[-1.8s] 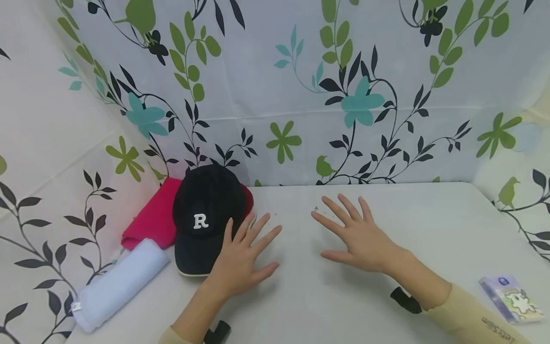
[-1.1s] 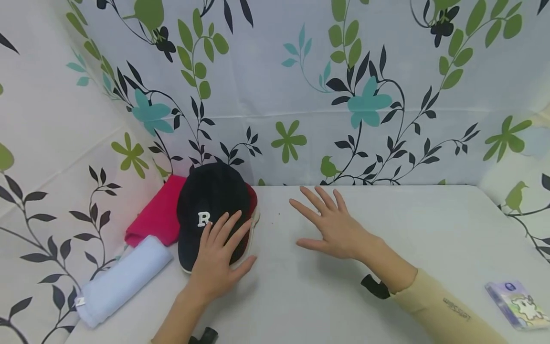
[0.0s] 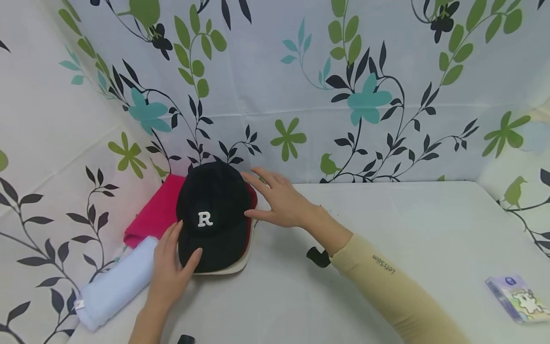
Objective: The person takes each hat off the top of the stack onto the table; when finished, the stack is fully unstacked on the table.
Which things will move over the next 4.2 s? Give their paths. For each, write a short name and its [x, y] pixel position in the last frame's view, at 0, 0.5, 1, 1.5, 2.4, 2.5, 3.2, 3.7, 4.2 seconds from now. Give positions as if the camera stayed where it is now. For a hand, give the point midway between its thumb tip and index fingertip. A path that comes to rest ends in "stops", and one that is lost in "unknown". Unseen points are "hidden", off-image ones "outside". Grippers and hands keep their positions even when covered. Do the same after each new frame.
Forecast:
black cap with white R: [212, 215] [212, 215] [212, 216] [213, 216] [212, 217] [212, 216] [213, 213] [217, 209] [224, 203]
right hand: [241, 194] [220, 183] [217, 178] [217, 179] [215, 179] [215, 179] [218, 175] [224, 170] [235, 163]

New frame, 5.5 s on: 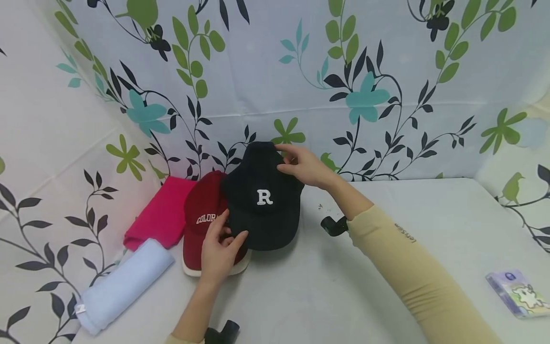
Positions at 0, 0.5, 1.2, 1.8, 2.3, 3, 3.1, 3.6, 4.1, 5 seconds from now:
black cap with white R: [264, 195] [275, 194] [287, 195] [294, 199] [293, 207] stops
left hand: [233, 220] [245, 219] [261, 221] [267, 221] [269, 227] [268, 229] [269, 229] [267, 223] [264, 220] [244, 227]
right hand: [273, 157] [283, 157] [295, 161] [302, 167] [302, 174] [303, 179] [303, 179] [300, 181] [294, 197] [284, 227]

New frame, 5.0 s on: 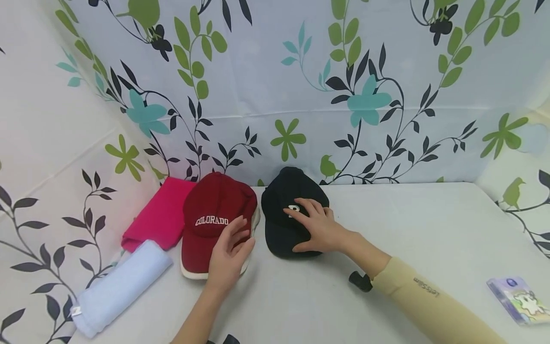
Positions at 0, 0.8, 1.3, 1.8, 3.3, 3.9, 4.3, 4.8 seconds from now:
left hand: [244, 230] [202, 241] [176, 250] [174, 253] [181, 256] stops

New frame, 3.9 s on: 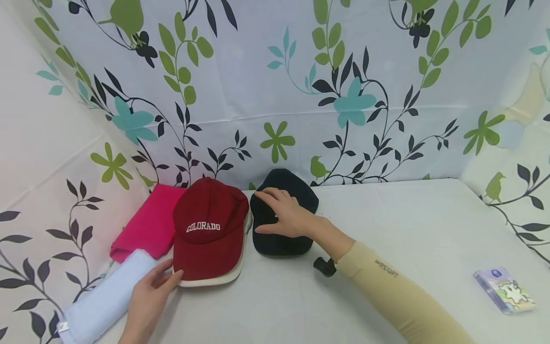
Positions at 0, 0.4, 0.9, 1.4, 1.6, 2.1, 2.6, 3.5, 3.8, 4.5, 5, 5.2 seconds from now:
left hand: [175, 263] [175, 262] [174, 262] [175, 262] [173, 261] [173, 260] [173, 260] [173, 263] [175, 263] [174, 258] [171, 251] [173, 249]
right hand: [252, 211] [243, 206] [229, 197] [224, 195] [221, 194] [220, 193] [219, 195] [214, 195] [215, 195] [216, 189] [215, 184] [217, 181]

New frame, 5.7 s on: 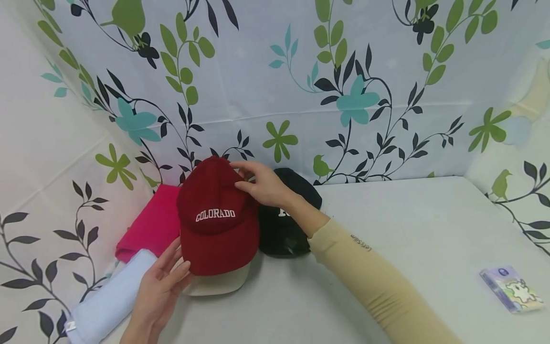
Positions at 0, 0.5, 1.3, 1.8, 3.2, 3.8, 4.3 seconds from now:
red Colorado cap: [217, 216] [232, 212] [250, 208] [266, 202] [300, 194] [321, 193] [333, 196]
left hand: [181, 245] [194, 243] [212, 237] [227, 229] [263, 218] [283, 216] [297, 219]
right hand: [229, 175] [243, 168] [265, 167] [281, 162] [317, 155] [338, 154] [350, 158]

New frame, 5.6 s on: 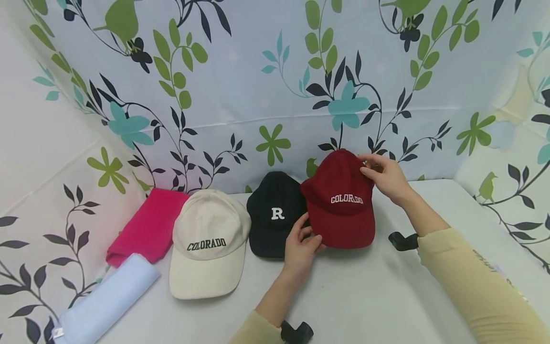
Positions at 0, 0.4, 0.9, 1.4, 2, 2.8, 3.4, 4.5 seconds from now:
red Colorado cap: [341, 200] [344, 201] [345, 203] [348, 205] [349, 209] stops
left hand: [310, 224] [313, 225] [316, 228] [320, 230] [322, 233] [317, 238] [312, 235] [298, 232]
right hand: [355, 164] [356, 166] [357, 169] [358, 171] [362, 177] [362, 179] [361, 179] [344, 221]

